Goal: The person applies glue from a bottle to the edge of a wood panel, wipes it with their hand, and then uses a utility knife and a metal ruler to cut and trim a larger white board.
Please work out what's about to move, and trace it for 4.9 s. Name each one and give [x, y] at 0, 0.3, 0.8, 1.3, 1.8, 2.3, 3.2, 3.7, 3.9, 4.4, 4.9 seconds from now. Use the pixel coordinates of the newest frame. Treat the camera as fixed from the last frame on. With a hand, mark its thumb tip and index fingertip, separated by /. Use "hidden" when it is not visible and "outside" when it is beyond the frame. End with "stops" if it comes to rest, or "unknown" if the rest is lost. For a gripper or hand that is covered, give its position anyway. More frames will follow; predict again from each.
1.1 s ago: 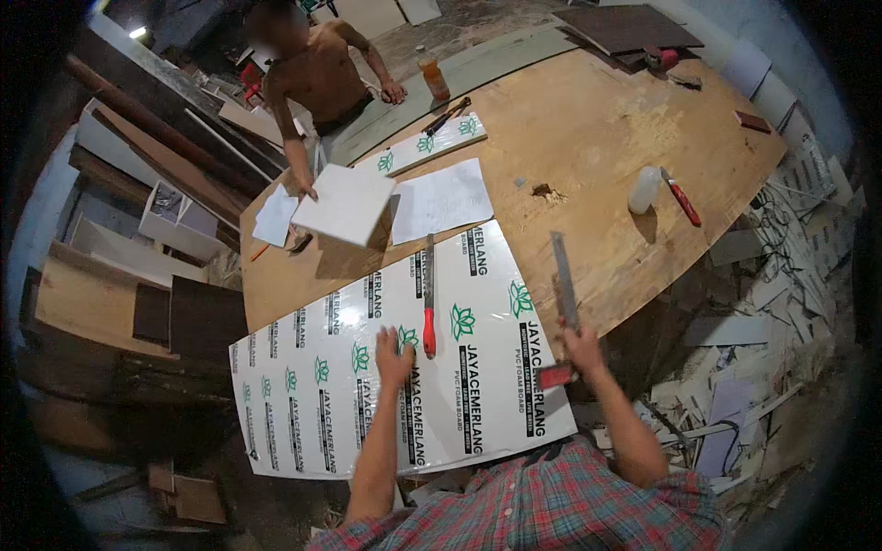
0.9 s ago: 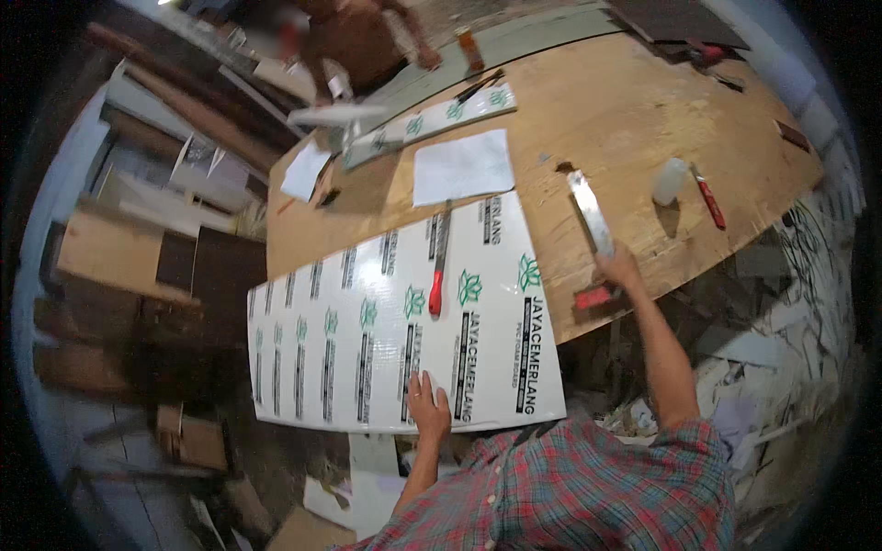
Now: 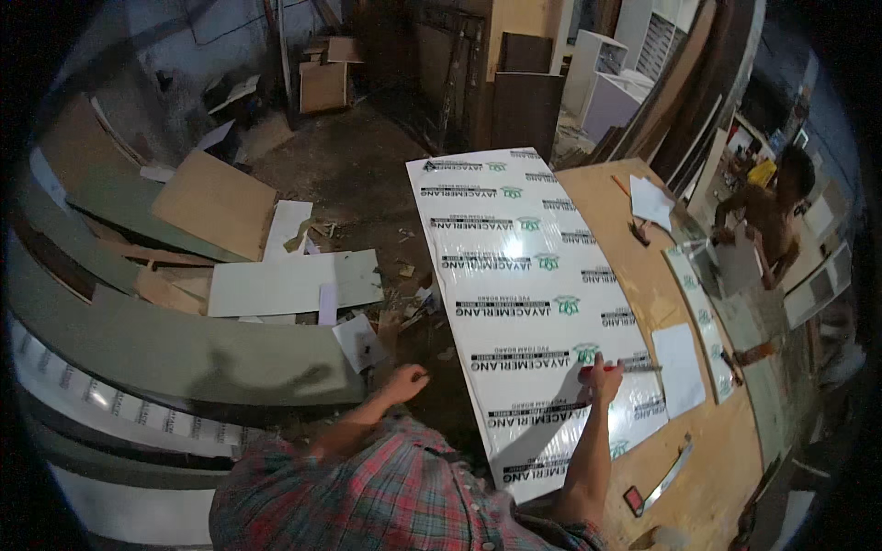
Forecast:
red-handled metal file: [619, 369] [632, 373] [541, 336] [548, 304] [548, 310] [540, 258] stops
printed clear protective film: [537, 310] [537, 310] [537, 310] [537, 310] [537, 310] [528, 303] [556, 304] [563, 301] [552, 297] [528, 236] [520, 257]
left hand: [429, 378]/[427, 375] [344, 399]/[341, 401] [339, 331]/[339, 337] [408, 225]/[408, 224] [440, 178]/[431, 180] [454, 176]/[447, 182] [474, 181]/[488, 184] [473, 211]/[495, 205] [469, 208]/[492, 202] [483, 186]/[488, 197] [467, 172]/[464, 171]
right hand: [603, 358]/[621, 364] [616, 372]/[632, 370] [528, 342]/[547, 343] [524, 311]/[543, 310] [529, 312]/[546, 311] [501, 250]/[525, 251] [503, 177]/[514, 190] [537, 173]/[547, 185] [539, 177]/[550, 189] [449, 149]/[463, 141] [420, 158]/[432, 160]

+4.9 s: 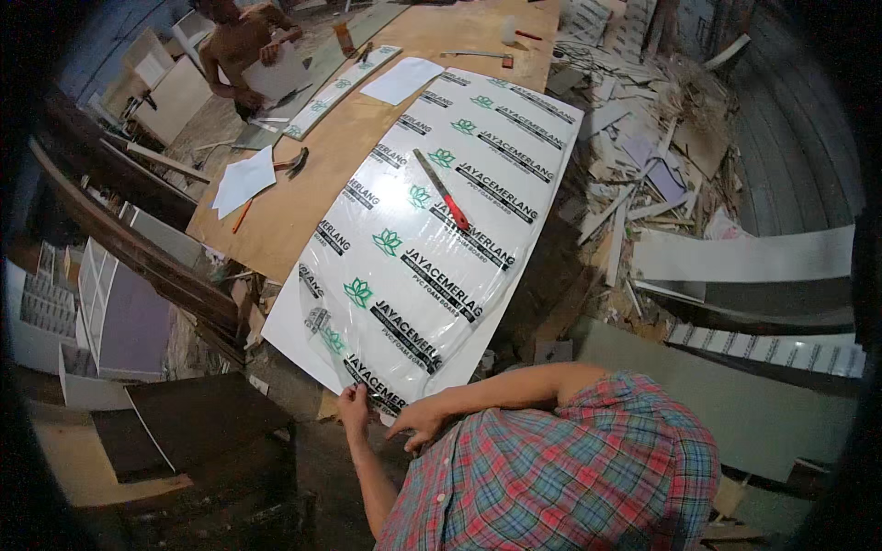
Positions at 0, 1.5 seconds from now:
red-handled metal file: [441, 190] [548, 216]
printed clear protective film: [427, 234] [447, 213]
left hand: [363, 386]/[363, 394] [427, 446]/[422, 447]
right hand: [406, 446]/[388, 437] [549, 244]/[542, 232]

